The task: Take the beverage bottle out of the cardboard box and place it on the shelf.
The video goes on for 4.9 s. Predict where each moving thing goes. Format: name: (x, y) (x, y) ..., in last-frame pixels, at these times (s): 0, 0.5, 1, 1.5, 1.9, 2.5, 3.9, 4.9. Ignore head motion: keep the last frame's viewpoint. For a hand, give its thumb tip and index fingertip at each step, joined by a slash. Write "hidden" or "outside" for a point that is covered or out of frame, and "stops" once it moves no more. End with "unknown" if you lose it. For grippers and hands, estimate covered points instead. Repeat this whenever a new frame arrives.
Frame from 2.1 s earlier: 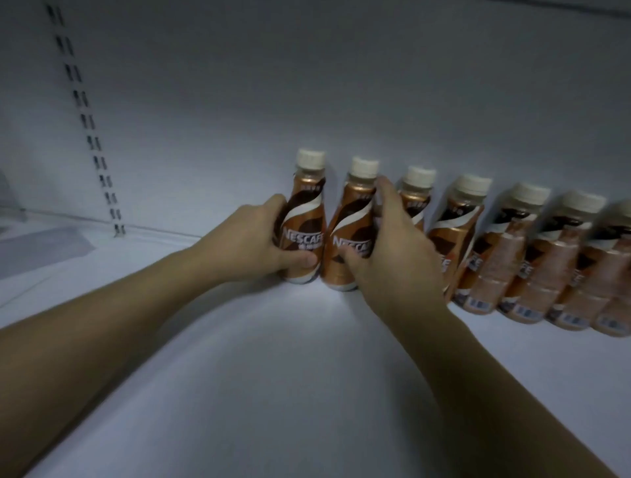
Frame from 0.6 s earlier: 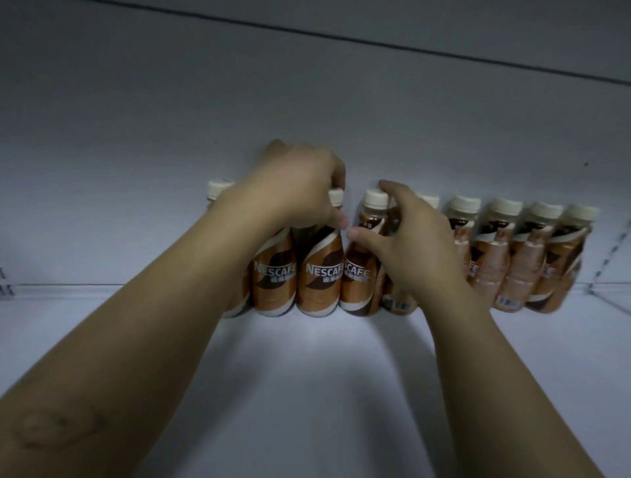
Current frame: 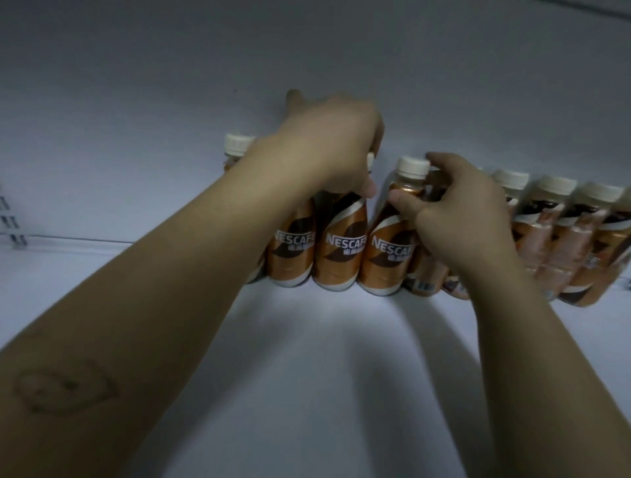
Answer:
Nescafe coffee bottle: (343, 227) (346, 226) (369, 212) stops
Nescafe coffee bottle: (394, 229) (395, 228) (423, 207) stops
Nescafe coffee bottle: (430, 251) (430, 251) (430, 251) (464, 231) (469, 239) (458, 236) (494, 198) (494, 198)
Nescafe coffee bottle: (505, 202) (505, 202) (505, 202) (511, 233) (513, 240) (502, 240) (494, 248) (494, 248)
left hand: (380, 185)/(370, 155) (377, 186)/(368, 152) (471, 171)/(455, 119) (473, 189)/(481, 167) (506, 192)/(465, 164) (483, 192)/(477, 160) (530, 177)/(511, 133) (576, 200)/(582, 178)
right hand: (396, 188)/(424, 149) (393, 187)/(414, 164) (526, 135)/(537, 119) (473, 211)/(504, 194) (498, 223)/(521, 188) (494, 206)/(510, 209) (609, 151)/(625, 138) (556, 227)/(589, 218)

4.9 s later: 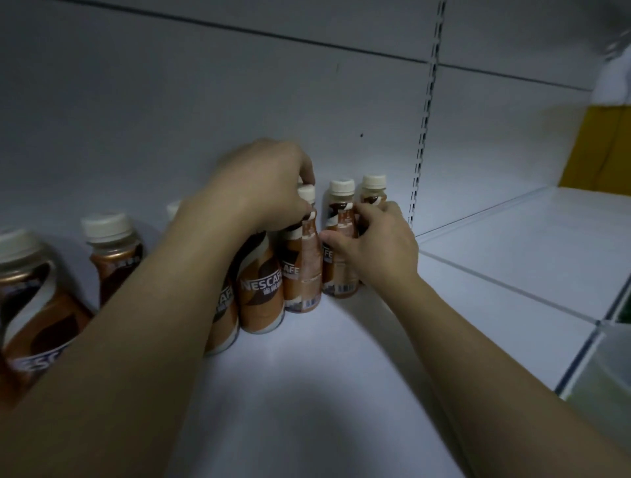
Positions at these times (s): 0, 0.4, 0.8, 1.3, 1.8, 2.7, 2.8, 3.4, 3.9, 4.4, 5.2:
Nescafe coffee bottle: (372, 202) (372, 202) (372, 202) (372, 202) (372, 202) (370, 231) (370, 230) (368, 232) (373, 214) stops
left hand: (313, 205)/(315, 182) (316, 198)/(300, 185) (329, 195)/(296, 192) (318, 208)/(293, 188) (319, 209)/(292, 191) (355, 199)/(348, 167) (354, 198)/(349, 169) (349, 196)/(343, 168) (316, 210)/(307, 169) (313, 207)/(298, 187) (321, 208)/(297, 182)
right hand: (320, 230)/(345, 211) (341, 242)/(345, 213) (332, 232)/(350, 203) (339, 233)/(341, 212) (338, 233)/(347, 204) (374, 233)/(378, 216) (370, 230)/(370, 219) (377, 233)/(372, 229) (385, 217)/(405, 191) (328, 233)/(347, 206) (333, 232)/(344, 207)

